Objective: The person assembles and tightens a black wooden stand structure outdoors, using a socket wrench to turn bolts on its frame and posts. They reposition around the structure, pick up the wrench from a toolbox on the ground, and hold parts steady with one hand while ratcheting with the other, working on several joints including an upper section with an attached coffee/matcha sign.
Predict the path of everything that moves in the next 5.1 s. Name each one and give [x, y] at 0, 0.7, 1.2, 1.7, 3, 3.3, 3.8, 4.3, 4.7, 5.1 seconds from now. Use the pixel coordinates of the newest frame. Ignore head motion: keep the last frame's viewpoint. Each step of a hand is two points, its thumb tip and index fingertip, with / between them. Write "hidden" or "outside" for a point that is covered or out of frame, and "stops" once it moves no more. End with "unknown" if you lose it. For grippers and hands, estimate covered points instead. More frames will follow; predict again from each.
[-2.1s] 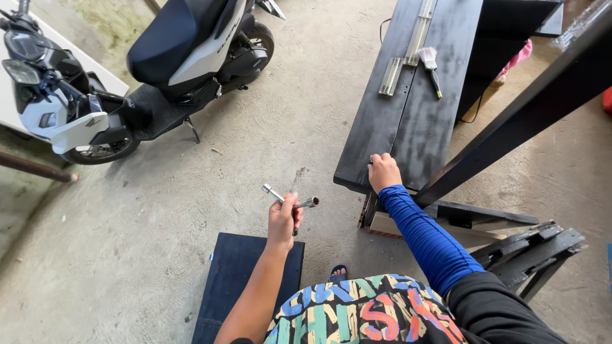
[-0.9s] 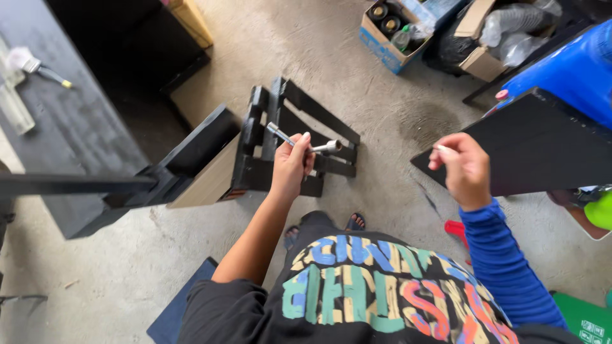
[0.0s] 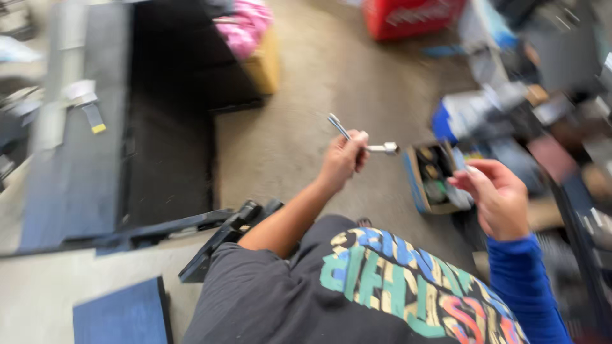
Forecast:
Y-shaped chrome socket wrench: [358, 145] [222, 172] [170, 266] outside outside outside outside outside outside outside
small silver nut: [466, 169] [263, 65] outside hidden hidden hidden hidden hidden hidden hidden
left hand: [361, 136]/[360, 150] [205, 165]/[224, 168] [148, 268]/[171, 257] outside outside outside outside outside outside outside
right hand: [473, 175]/[467, 169] [262, 64]/[252, 65] [2, 131]/outside unknown

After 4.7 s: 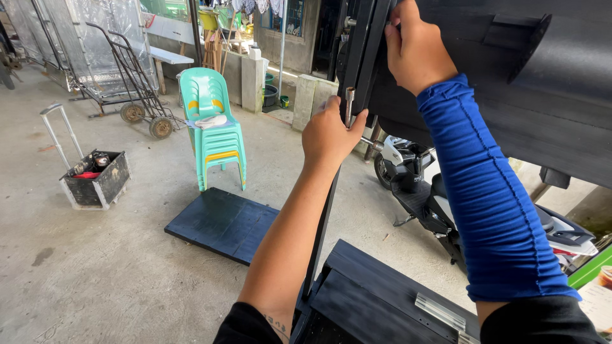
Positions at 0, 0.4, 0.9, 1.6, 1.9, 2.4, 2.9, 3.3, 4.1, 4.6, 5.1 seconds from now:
Y-shaped chrome socket wrench: [351, 127] [352, 126] [344, 127] outside outside outside outside outside [58, 282] [88, 207] [94, 175]
left hand: [367, 108]/[342, 102] [368, 104]/[339, 94] [368, 111]/[342, 108] outside outside outside outside outside [21, 291]/[44, 288] [70, 208]/[82, 208] [85, 173]/[89, 173]
right hand: [389, 25]/[394, 18] [390, 18]/[391, 19] [391, 32]/[389, 55] outside outside outside outside outside [62, 280]/[67, 277] [93, 209]/[100, 210] [101, 176]/[107, 180]

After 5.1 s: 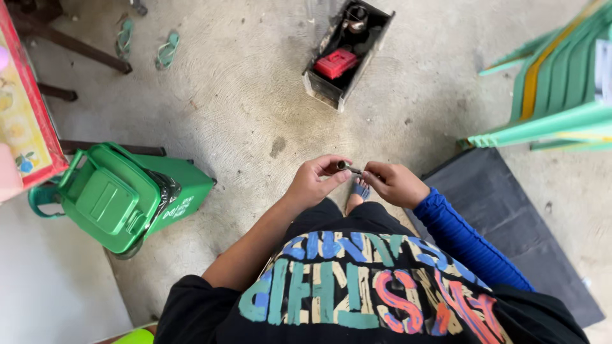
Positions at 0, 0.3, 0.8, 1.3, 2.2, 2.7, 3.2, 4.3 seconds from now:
Y-shaped chrome socket wrench: [355, 171] [329, 128] [316, 107] [309, 172] [312, 163] [281, 26] [282, 22] [295, 22]
left hand: [346, 175]/[349, 165] [335, 126]/[337, 127] [312, 100]/[315, 108] [306, 168]/[311, 174] [313, 145]/[312, 161] [324, 12]/[301, 32] [327, 15]/[303, 34] outside/[324, 27]
right hand: [364, 177]/[368, 179] [344, 136]/[344, 139] [365, 78]/[361, 89] [345, 77]/[354, 78] [332, 82]/[344, 90] [331, 80]/[331, 82] [312, 92]/[310, 106] [368, 94]/[371, 100]

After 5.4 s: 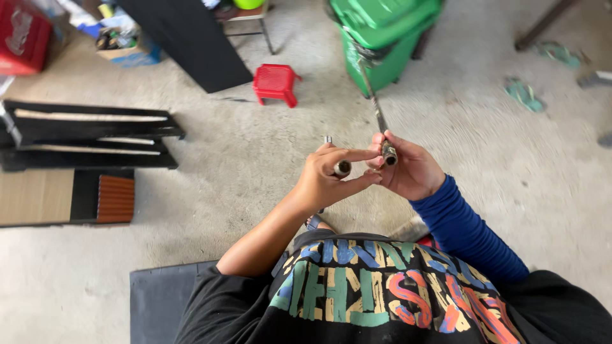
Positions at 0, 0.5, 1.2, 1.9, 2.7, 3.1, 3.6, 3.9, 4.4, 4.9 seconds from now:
Y-shaped chrome socket wrench: [335, 160] [237, 131] [174, 80] [160, 105] [267, 145] [340, 200] [403, 215] [398, 211] [361, 225] [363, 229]
worn T-handle socket wrench: [380, 117] [276, 82] [186, 50] [191, 70] [335, 128] [390, 265] [396, 321] [409, 310] [416, 299] hidden
left hand: [375, 178]/[373, 156] [276, 154]/[261, 121] [210, 74]/[196, 69] [121, 102]/[177, 99] [276, 117]/[272, 135] [366, 187]/[349, 194] [440, 214]/[418, 216] [432, 207]/[413, 209] [385, 208]/[371, 215] [382, 213]/[368, 221]
right hand: [391, 134]/[382, 145] [285, 97]/[276, 108] [204, 53]/[201, 64] [208, 73]/[205, 83] [341, 142]/[332, 148] [378, 258]/[372, 255] [395, 313]/[388, 308] [391, 314]/[383, 311] [410, 301]/[404, 307] [397, 306]/[416, 310]

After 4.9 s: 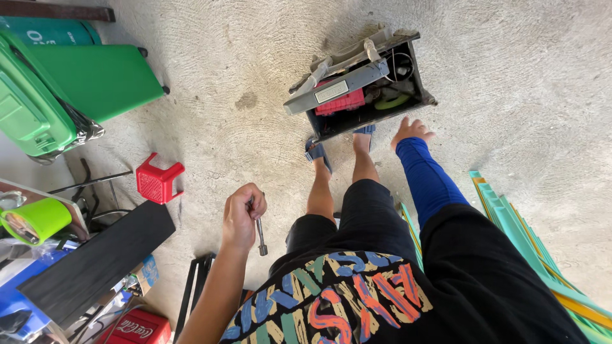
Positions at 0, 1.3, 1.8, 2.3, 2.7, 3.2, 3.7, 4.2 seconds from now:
Y-shaped chrome socket wrench: [258, 220] [250, 215] [223, 228] [164, 241] [142, 300] outside outside outside
left hand: [246, 191]/[252, 208] [223, 212]/[244, 211] [195, 249]/[205, 230] [167, 269]/[167, 254] [162, 311]/[163, 301] outside outside outside
right hand: [393, 135]/[409, 109] [260, 215]/[272, 233] [236, 228]/[252, 227] [171, 234]/[185, 228] [144, 296]/[149, 293] outside outside outside

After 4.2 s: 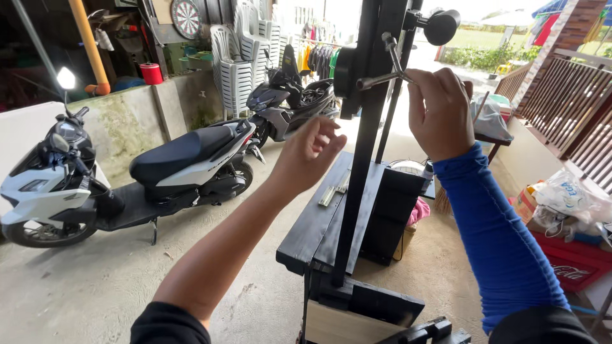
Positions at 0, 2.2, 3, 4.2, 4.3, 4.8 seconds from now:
Y-shaped chrome socket wrench: [398, 73] [409, 56] hidden [400, 39] [397, 40] [385, 57]
left hand: [346, 137]/[339, 129] [386, 103]/[368, 123] [461, 52]/[457, 37] [539, 131]/[467, 106] [539, 131]/[467, 106] [378, 55]/[372, 51]
right hand: [413, 86]/[411, 77] [463, 23]/[467, 45] [354, 106]/[353, 111] [349, 41]/[315, 45] [351, 36]/[315, 40] [399, 119]/[388, 121]

